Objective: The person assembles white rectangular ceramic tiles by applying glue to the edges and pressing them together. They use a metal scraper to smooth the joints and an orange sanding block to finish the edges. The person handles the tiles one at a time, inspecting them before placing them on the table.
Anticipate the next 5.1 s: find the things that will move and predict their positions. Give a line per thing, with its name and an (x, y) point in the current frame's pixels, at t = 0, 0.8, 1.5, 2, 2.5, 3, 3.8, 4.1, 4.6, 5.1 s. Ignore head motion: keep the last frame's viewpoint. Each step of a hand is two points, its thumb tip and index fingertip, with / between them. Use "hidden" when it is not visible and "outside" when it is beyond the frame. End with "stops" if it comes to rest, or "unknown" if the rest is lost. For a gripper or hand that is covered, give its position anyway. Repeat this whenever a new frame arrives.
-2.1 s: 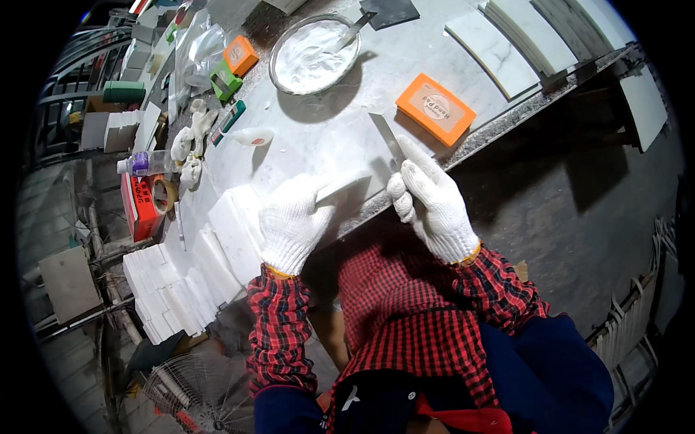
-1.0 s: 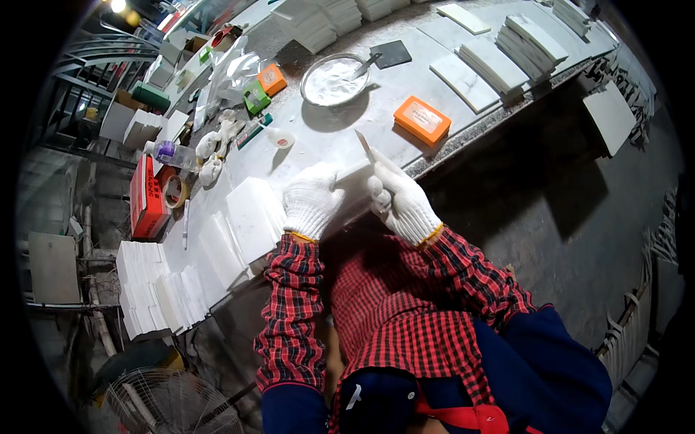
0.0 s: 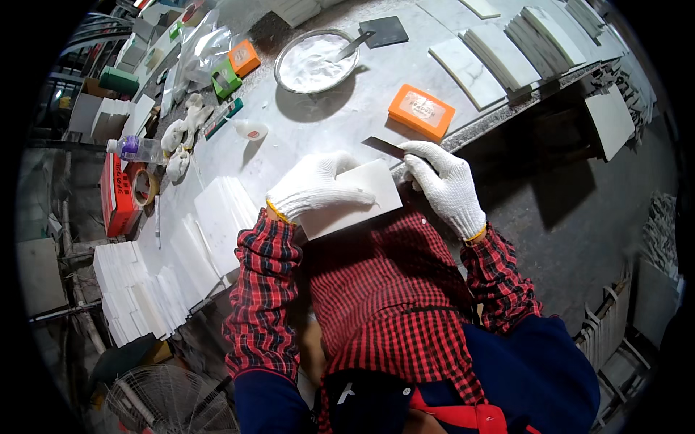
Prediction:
white rectangular tile: (350, 200) (358, 210) (359, 187) (359, 185) (362, 184) (396, 180) (406, 182) (403, 189) (403, 192) (400, 201)
metal scraper blade: (386, 148) (403, 129) (437, 160) (431, 160) (333, 65) (339, 74) stops
orange sanding block: (421, 112) (421, 112) (421, 112) (421, 112) (421, 112) (429, 111) (457, 180) (455, 181) (456, 212) (470, 193)
left hand: (367, 201)/(355, 176) (378, 214)/(362, 185) (372, 186)/(357, 155) (373, 184)/(353, 146) (376, 202)/(359, 148) (393, 199)/(415, 152) (412, 196)/(428, 155) (408, 200)/(425, 159) (408, 199)/(428, 164) (397, 195)/(425, 179)
right hand: (412, 159)/(407, 148) (420, 145)/(422, 132) (436, 171)/(442, 170) (438, 165)/(442, 172) (362, 58)/(360, 55) (437, 130)/(445, 92) (457, 184)/(470, 161) (457, 179)/(465, 159) (458, 211)/(474, 186) (481, 184)/(469, 167)

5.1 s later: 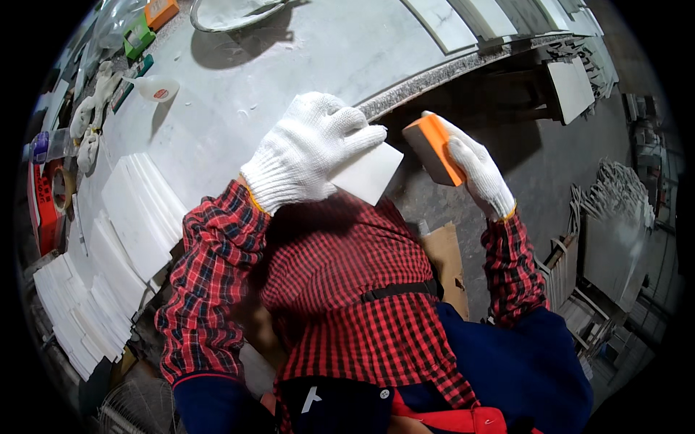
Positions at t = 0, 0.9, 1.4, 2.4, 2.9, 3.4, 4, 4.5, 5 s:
white rectangular tile: (347, 161) (342, 164) (341, 173) (338, 167) (344, 160) (366, 140) (372, 137) (407, 193) (394, 206)
orange sanding block: (434, 150) (422, 165) (397, 161) (412, 167) (465, 165) (432, 165) (433, 166) (456, 174) (436, 191)
left hand: (343, 153)/(379, 133) (337, 168)/(386, 122) (333, 167)/(387, 132) (334, 153)/(380, 127) (338, 162)/(380, 114) (365, 146)/(379, 101) (372, 152)/(383, 99) (434, 172)/(411, 139) (395, 190)/(392, 168)
right hand: (446, 140)/(428, 120) (423, 164)/(408, 135) (389, 162)/(380, 134) (409, 183)/(409, 140) (464, 160)/(467, 139) (435, 157)/(437, 132) (444, 157)/(436, 141) (470, 169)/(450, 145) (434, 180)/(447, 145)

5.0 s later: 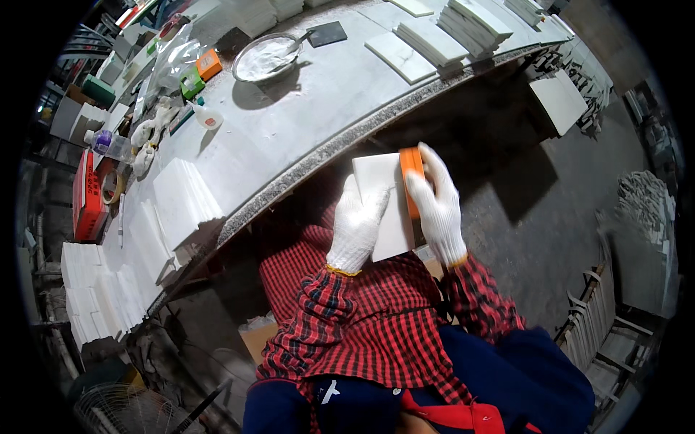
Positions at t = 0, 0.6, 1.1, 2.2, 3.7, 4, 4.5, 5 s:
white rectangular tile: (384, 206) (350, 183) (316, 189) (332, 174) (328, 184) (348, 189) (326, 171) (302, 171)
orange sanding block: (413, 182) (451, 178) (351, 77) (355, 75) (369, 180) (371, 145) (375, 182) (344, 81)
left hand: (381, 189)/(379, 175) (313, 165)/(351, 150) (249, 197)/(298, 151) (294, 189)/(300, 165) (312, 172)/(308, 157) (335, 177)/(324, 156) (314, 157)/(302, 141) (243, 182)/(294, 144)
right hand: (412, 177)/(422, 151) (448, 172)/(457, 150) (346, 84)/(349, 54) (355, 130)/(347, 123) (372, 186)/(373, 148) (370, 152)/(373, 117) (374, 182)/(377, 148) (342, 96)/(347, 61)

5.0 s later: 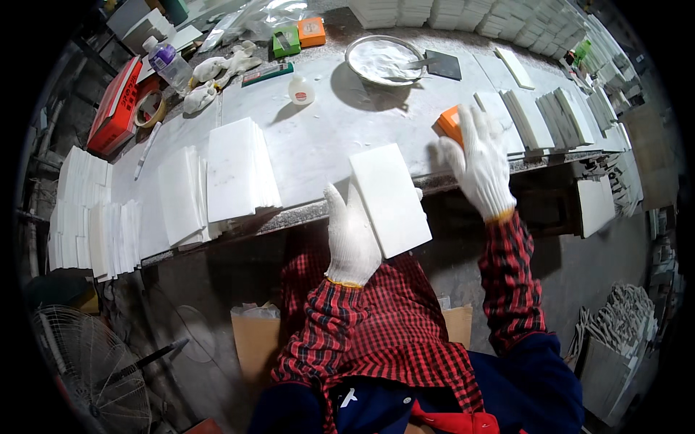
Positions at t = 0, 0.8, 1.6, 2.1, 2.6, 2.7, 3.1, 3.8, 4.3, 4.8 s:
white rectangular tile: (390, 199) (358, 201) (353, 199) (371, 207) (408, 205) (409, 207) (408, 203) (372, 224) (382, 224) (400, 251)
left hand: (326, 184)/(386, 165) (301, 193)/(351, 169) (292, 200)/(338, 169) (318, 204)/(359, 175) (311, 194)/(348, 170) (315, 195)/(351, 172) (323, 192)/(353, 172) (299, 201)/(356, 165) (307, 200)/(380, 186) (334, 196)/(406, 193)
right hand: (447, 140)/(466, 109) (370, 280)/(384, 222) (389, 269)/(417, 217) (381, 245)/(393, 208) (455, 219)/(407, 209) (451, 220)/(406, 208) (452, 219)/(407, 209) (382, 268)/(413, 210) (371, 261)/(407, 189) (399, 166)/(428, 131)

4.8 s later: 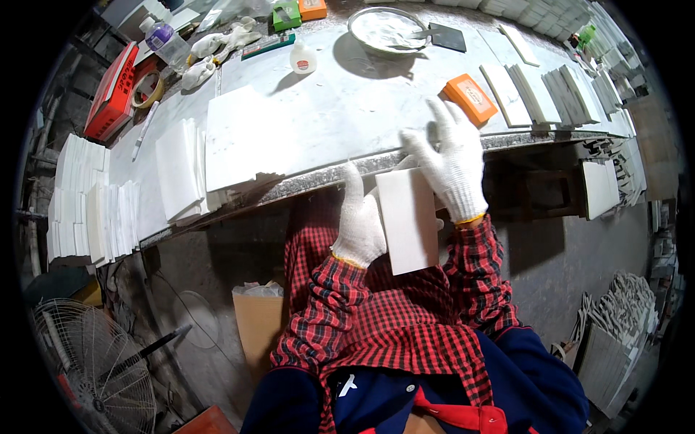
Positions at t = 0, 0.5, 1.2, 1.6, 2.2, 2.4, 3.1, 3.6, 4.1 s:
white rectangular tile: (408, 220) (405, 221) (390, 201) (392, 191) (460, 164) (470, 162) (489, 159) (537, 130) (514, 102)
left hand: (338, 163)/(413, 161) (341, 164)/(408, 162) (315, 162)/(387, 144) (321, 158)/(382, 139) (327, 146)/(379, 135) (343, 147)/(389, 140) (338, 152)/(372, 139) (342, 155)/(363, 139) (346, 156)/(364, 140)
right hand: (406, 132)/(435, 98) (397, 158)/(423, 122) (440, 209)/(444, 184) (390, 251)/(419, 185) (503, 194)/(444, 170) (508, 187)/(452, 161) (526, 185)/(474, 156) (528, 160)/(555, 137) (509, 130)/(533, 109)

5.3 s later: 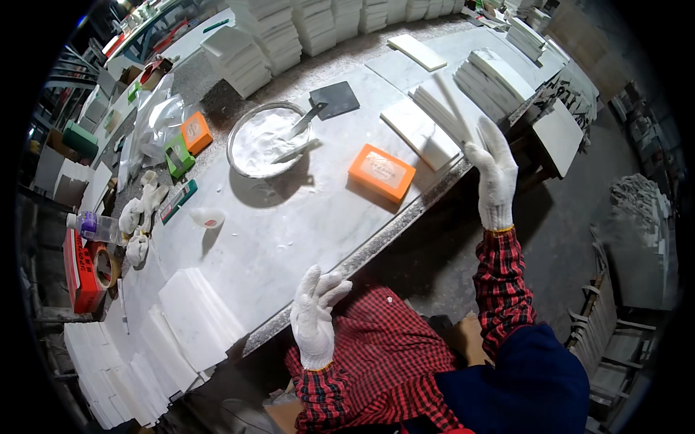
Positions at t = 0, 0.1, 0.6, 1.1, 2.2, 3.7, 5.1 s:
white rectangular tile: (457, 112) (475, 109) (429, 130) (428, 138) (418, 126) (418, 134) (418, 134)
white rectangular tile: (192, 318) (192, 318) (192, 318) (192, 318) (192, 318) (196, 318) (291, 299)
left hand: (301, 297)/(315, 267) (301, 297)/(315, 267) (303, 299)/(313, 267) (298, 299)/(312, 272) (301, 301)/(308, 276) (231, 331)/(174, 326) (244, 297)/(266, 263)
right hand: (467, 147)/(480, 121) (485, 148)/(496, 122) (434, 159)/(453, 129) (407, 189)/(422, 155) (420, 159)/(432, 129) (433, 146)/(445, 123) (325, 295)/(310, 295)

